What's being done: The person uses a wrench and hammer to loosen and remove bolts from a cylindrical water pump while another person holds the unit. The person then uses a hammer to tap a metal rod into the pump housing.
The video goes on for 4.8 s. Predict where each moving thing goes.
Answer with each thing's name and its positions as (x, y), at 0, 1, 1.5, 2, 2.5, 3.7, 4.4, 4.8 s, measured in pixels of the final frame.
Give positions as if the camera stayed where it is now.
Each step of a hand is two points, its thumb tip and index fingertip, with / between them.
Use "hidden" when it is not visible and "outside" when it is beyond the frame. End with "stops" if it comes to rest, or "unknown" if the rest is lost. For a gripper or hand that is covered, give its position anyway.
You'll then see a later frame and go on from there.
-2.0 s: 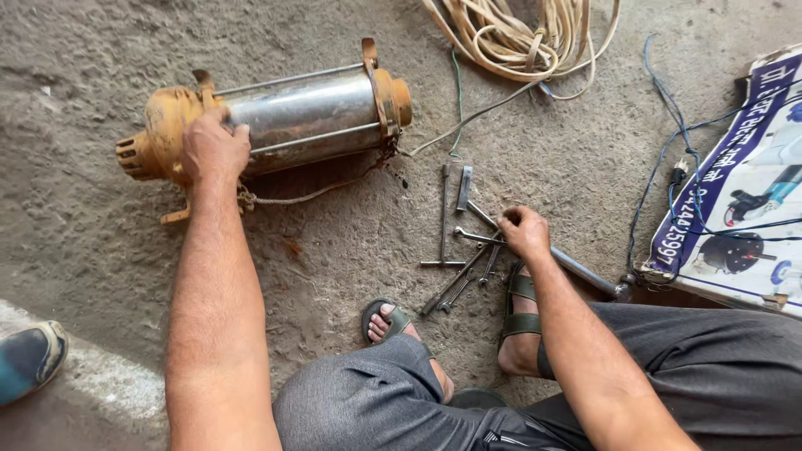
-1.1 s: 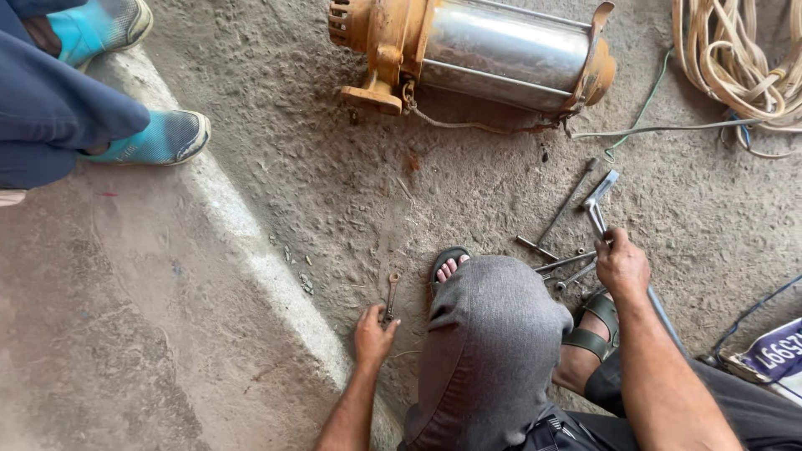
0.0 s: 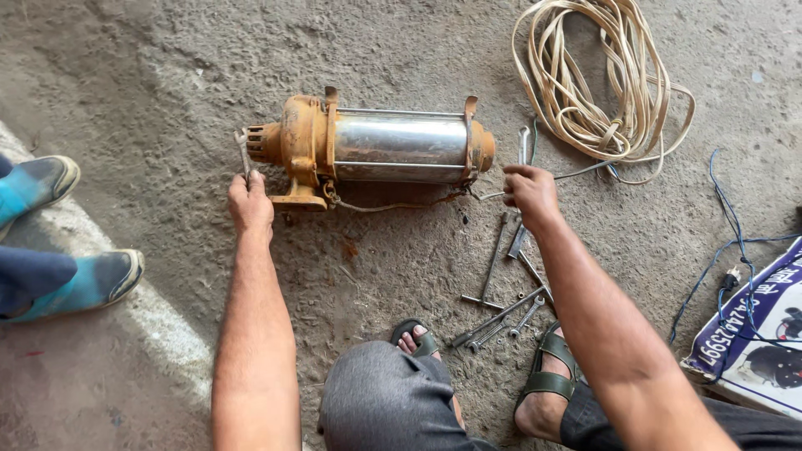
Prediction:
orange and steel cylindrical water pump: (373, 147) (370, 160) (404, 242) (414, 256) (415, 265) (414, 266) (409, 265) (407, 264)
long steel ring wrench: (521, 172) (483, 141) (512, 211) (525, 233) (526, 227) (543, 234) (551, 200) (531, 178)
short steel wrench: (247, 165) (251, 208) (289, 305) (300, 300) (330, 258) (347, 216) (341, 207) (337, 207)
left hand: (254, 171)/(260, 174) (253, 200)/(266, 201) (289, 299)/(303, 295) (308, 303)/(314, 302) (325, 259)/(327, 254) (351, 193)/(347, 210) (352, 199)/(349, 217) (352, 202)/(343, 206)
right hand: (507, 176)/(504, 169) (485, 135)/(476, 139) (514, 199)/(507, 201) (517, 211)/(508, 216) (521, 218)/(518, 221) (532, 229)/(536, 216) (555, 188)/(540, 202) (531, 163)/(515, 167)

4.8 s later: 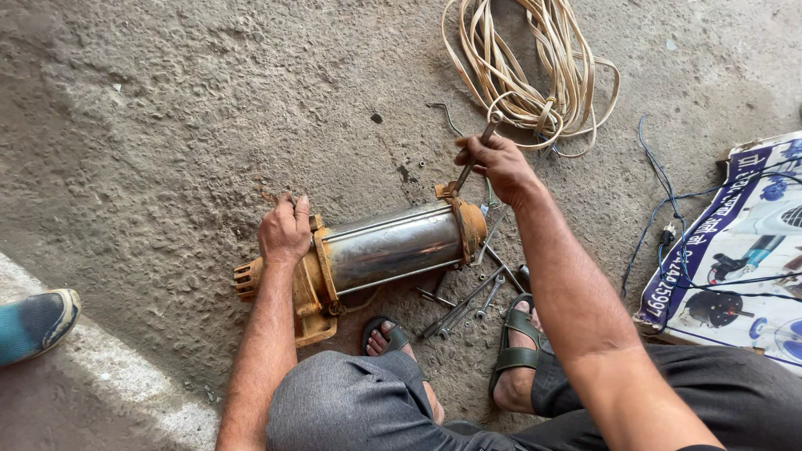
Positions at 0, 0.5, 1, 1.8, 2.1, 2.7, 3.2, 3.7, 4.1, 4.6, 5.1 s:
long steel ring wrench: (476, 153) (485, 156) (468, 156) (454, 154) (462, 149) (502, 190) (467, 157) (504, 231) (514, 200) (495, 157) (460, 156)
left hand: (301, 197)/(294, 203) (300, 198)/(294, 203) (299, 201)/(299, 219) (301, 205)/(300, 219) (304, 202)/(298, 212) (303, 200)/(294, 201) (301, 201)/(295, 204) stops
right hand: (474, 138)/(460, 144) (482, 112)/(476, 136) (468, 120)/(459, 136) (443, 130)/(441, 150) (450, 124)/(455, 143) (540, 151)/(517, 181) (458, 104)/(460, 136) (542, 230)/(510, 234) (506, 191)/(508, 208) (480, 171)/(478, 185) (454, 173)/(461, 188)

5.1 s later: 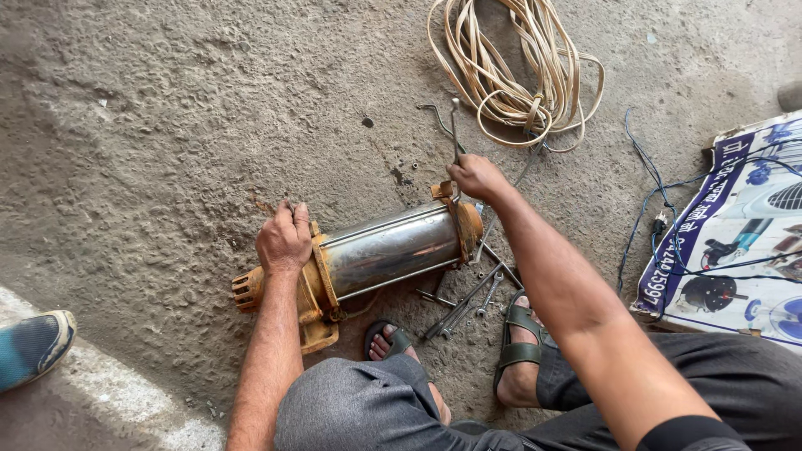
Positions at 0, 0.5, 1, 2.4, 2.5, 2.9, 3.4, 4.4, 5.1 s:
long steel ring wrench: (456, 148) (467, 269) (489, 247) (499, 307) stops
short steel wrench: (288, 208) (288, 210) (290, 210) (287, 212) (287, 214) (285, 220) (283, 214) (291, 219) (296, 268)
left hand: (298, 204)/(293, 209) (299, 204)/(287, 205) (298, 204)/(292, 209) (295, 207)/(286, 208) (296, 207)/(287, 209) (296, 214)/(292, 221) (295, 208)/(284, 211) (302, 217)/(296, 239) (305, 256)/(303, 249)
right hand: (451, 165)/(459, 180) (460, 269)/(462, 259) (483, 237)/(485, 222) (458, 209)/(451, 204) (461, 209)/(459, 209) (454, 206)/(449, 201) stops

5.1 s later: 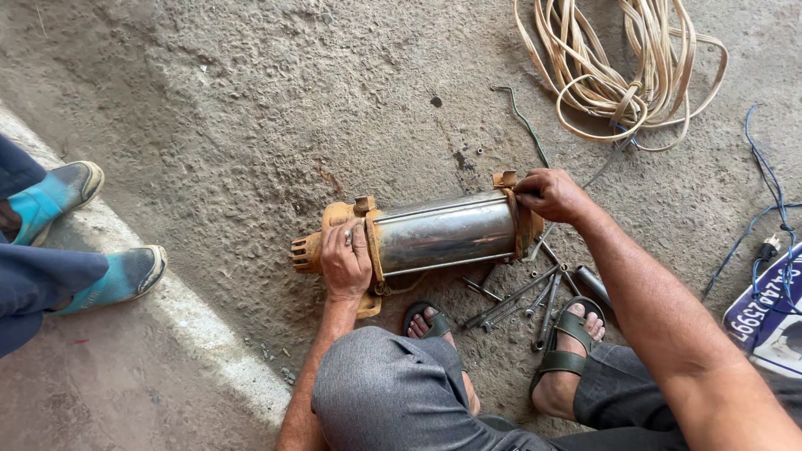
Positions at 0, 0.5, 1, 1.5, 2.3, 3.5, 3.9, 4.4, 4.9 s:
short steel wrench: (348, 237) (354, 201) (344, 203) stops
left hand: (358, 227)/(358, 219) (360, 195)/(360, 210) (351, 193)/(355, 217) stops

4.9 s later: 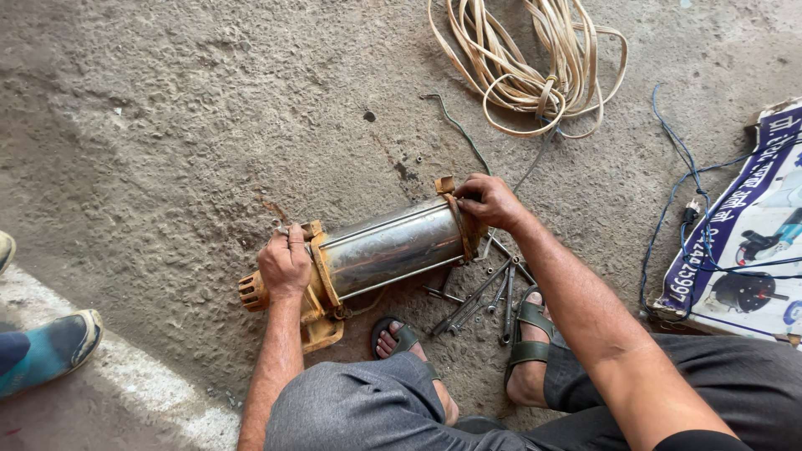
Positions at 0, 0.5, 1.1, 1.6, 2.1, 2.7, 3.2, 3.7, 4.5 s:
long steel ring wrench: (509, 302) (509, 302) (508, 281) (521, 232) (521, 186) (467, 145) (490, 240) (484, 154) (492, 240)
short steel wrench: (283, 233) (281, 231) (284, 235) (309, 230) (294, 239) stops
left hand: (294, 226)/(302, 234) (289, 221)/(300, 235) (294, 225)/(294, 243) (317, 229)/(310, 236) (304, 235)/(303, 238) (307, 241)/(305, 241) (308, 242)/(307, 245) (310, 240)/(309, 242) (311, 235)/(306, 239)
right hand: (457, 202)/(453, 196) (494, 196)/(497, 197) (506, 287)/(517, 285) (518, 211)/(515, 195) (500, 179)/(489, 186) (458, 144)/(468, 169) (489, 226)/(483, 224) (483, 137)/(477, 162) (482, 236)/(485, 232)

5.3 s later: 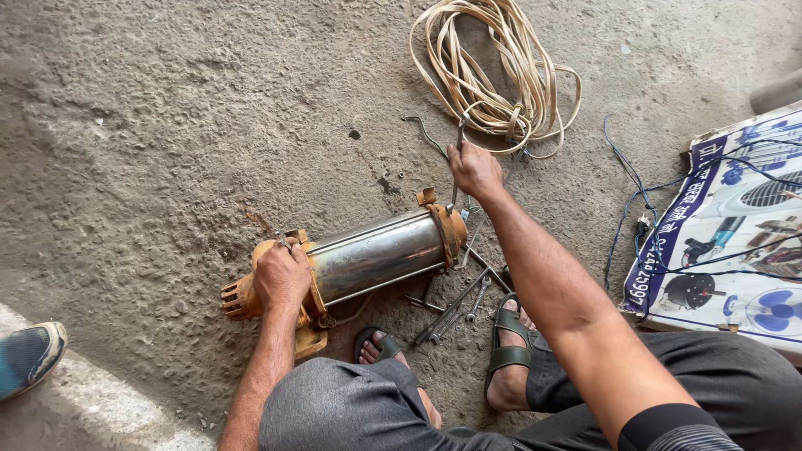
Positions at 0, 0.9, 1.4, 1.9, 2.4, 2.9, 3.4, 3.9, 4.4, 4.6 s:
long steel ring wrench: (457, 163) (449, 160) (450, 271) (486, 263) (465, 276) stops
right hand: (451, 148)/(458, 160) (443, 146)/(448, 161) (436, 294)/(441, 288) (477, 267)/(466, 260) (435, 211)/(429, 207) (436, 209)/(433, 207) (435, 210)/(433, 207) (441, 207)/(430, 198) stops

